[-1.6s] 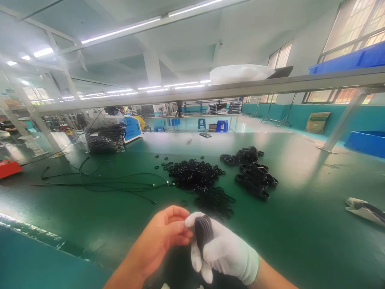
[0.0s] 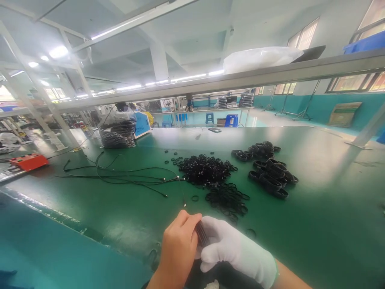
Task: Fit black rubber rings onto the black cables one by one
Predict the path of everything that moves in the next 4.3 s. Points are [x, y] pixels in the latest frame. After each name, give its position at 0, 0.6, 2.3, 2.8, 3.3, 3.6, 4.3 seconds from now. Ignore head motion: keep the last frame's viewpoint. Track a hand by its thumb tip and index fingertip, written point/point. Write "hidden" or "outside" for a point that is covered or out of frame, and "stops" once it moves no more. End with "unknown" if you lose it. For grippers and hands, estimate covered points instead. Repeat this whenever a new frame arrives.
black cable: [202, 234] [207, 232] hidden [276, 176] [276, 176] hidden hidden
black cable: [128, 178] [128, 178] [135, 170] [155, 187] [196, 222] [192, 254] [216, 244]
left hand: [188, 227]/[202, 217] [184, 218]/[189, 212] [139, 173]/[139, 175] unknown
right hand: [204, 263]/[194, 236] [208, 240]/[198, 227] unknown

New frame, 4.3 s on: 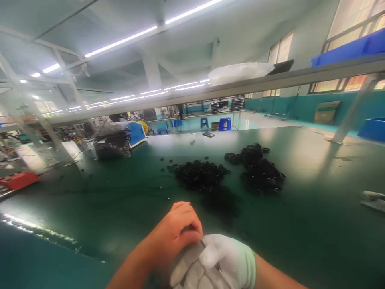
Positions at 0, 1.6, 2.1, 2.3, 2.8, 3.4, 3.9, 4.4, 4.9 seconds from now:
black cable: [203, 243] [202, 244] [234, 222] [255, 201] [209, 248] [221, 210] [213, 237] [210, 221] [207, 240]
right hand: [205, 263]/[176, 285] [199, 265]/[187, 276] [227, 212]/[203, 215] [225, 182]/[207, 179] [202, 263]/[172, 268] [214, 202]/[199, 197] [208, 248]/[181, 237] [199, 219]/[192, 211] [209, 247]/[196, 239]

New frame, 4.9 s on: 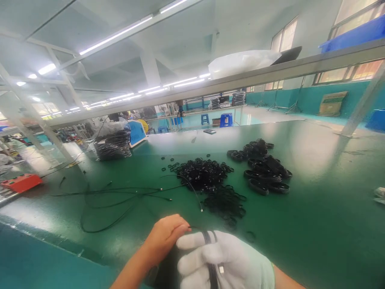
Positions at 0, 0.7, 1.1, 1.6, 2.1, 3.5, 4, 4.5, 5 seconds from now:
black cable: [211, 254] [204, 270] [205, 253] [204, 262] outside [205, 283] [192, 267] [198, 256] [197, 263]
left hand: [186, 226]/[191, 238] [195, 273]/[188, 271] unknown
right hand: [214, 261]/[198, 249] [195, 278]/[186, 283] [202, 245]/[190, 234] [193, 260]/[184, 249] outside outside/[197, 286] [196, 285]/[181, 251] [190, 264]/[182, 264] [188, 288]/[182, 288]

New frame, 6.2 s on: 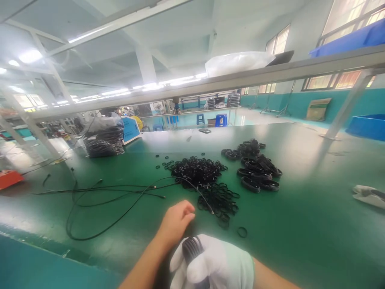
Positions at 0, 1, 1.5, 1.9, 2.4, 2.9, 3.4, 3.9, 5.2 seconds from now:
black cable: [194, 257] [205, 255] [192, 249] [191, 249] [200, 238] [197, 240] [189, 249] [187, 245] [237, 190]
black cable: [123, 214] [123, 214] [123, 214] [123, 214] [123, 214] [123, 214] [123, 214] [123, 214] [132, 204]
black rubber ring: hidden [190, 274] [187, 273] [197, 267] [190, 244] [199, 247] [190, 252] [187, 247] hidden
left hand: [192, 215]/[193, 214] [181, 284]/[181, 278] [181, 286]/[187, 237] [192, 283]/[188, 254] [186, 274]/outside [180, 236]/[187, 219] [176, 233]/[190, 227] [182, 234]/[189, 224] [189, 191]/[196, 189]
right hand: [191, 282]/[173, 269] outside/[192, 277] [186, 281]/[179, 231] [182, 268]/[177, 230] [201, 274]/[186, 240] [200, 273]/[179, 243] [196, 236]/[177, 241] [190, 228]/[175, 244] [239, 195]/[233, 186]

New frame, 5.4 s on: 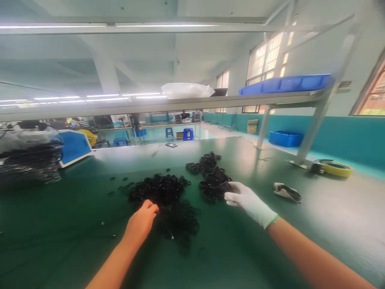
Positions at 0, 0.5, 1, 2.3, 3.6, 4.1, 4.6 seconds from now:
black cable: [229, 189] [237, 192] stops
black cable: [123, 226] [132, 253] outside [166, 281] outside outside [157, 278]
right hand: [223, 192]/[224, 185] [239, 176]/[239, 174] outside [153, 276]/[131, 283] outside/[123, 282] outside [146, 271]/[137, 258]

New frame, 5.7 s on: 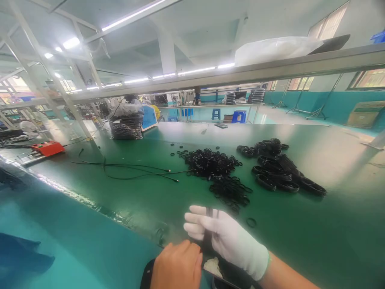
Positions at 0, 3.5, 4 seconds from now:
black cable: [209, 227] [202, 192] [187, 229]
right hand: [202, 219]/[194, 209] [195, 185]/[183, 179] [180, 235]/[160, 226]

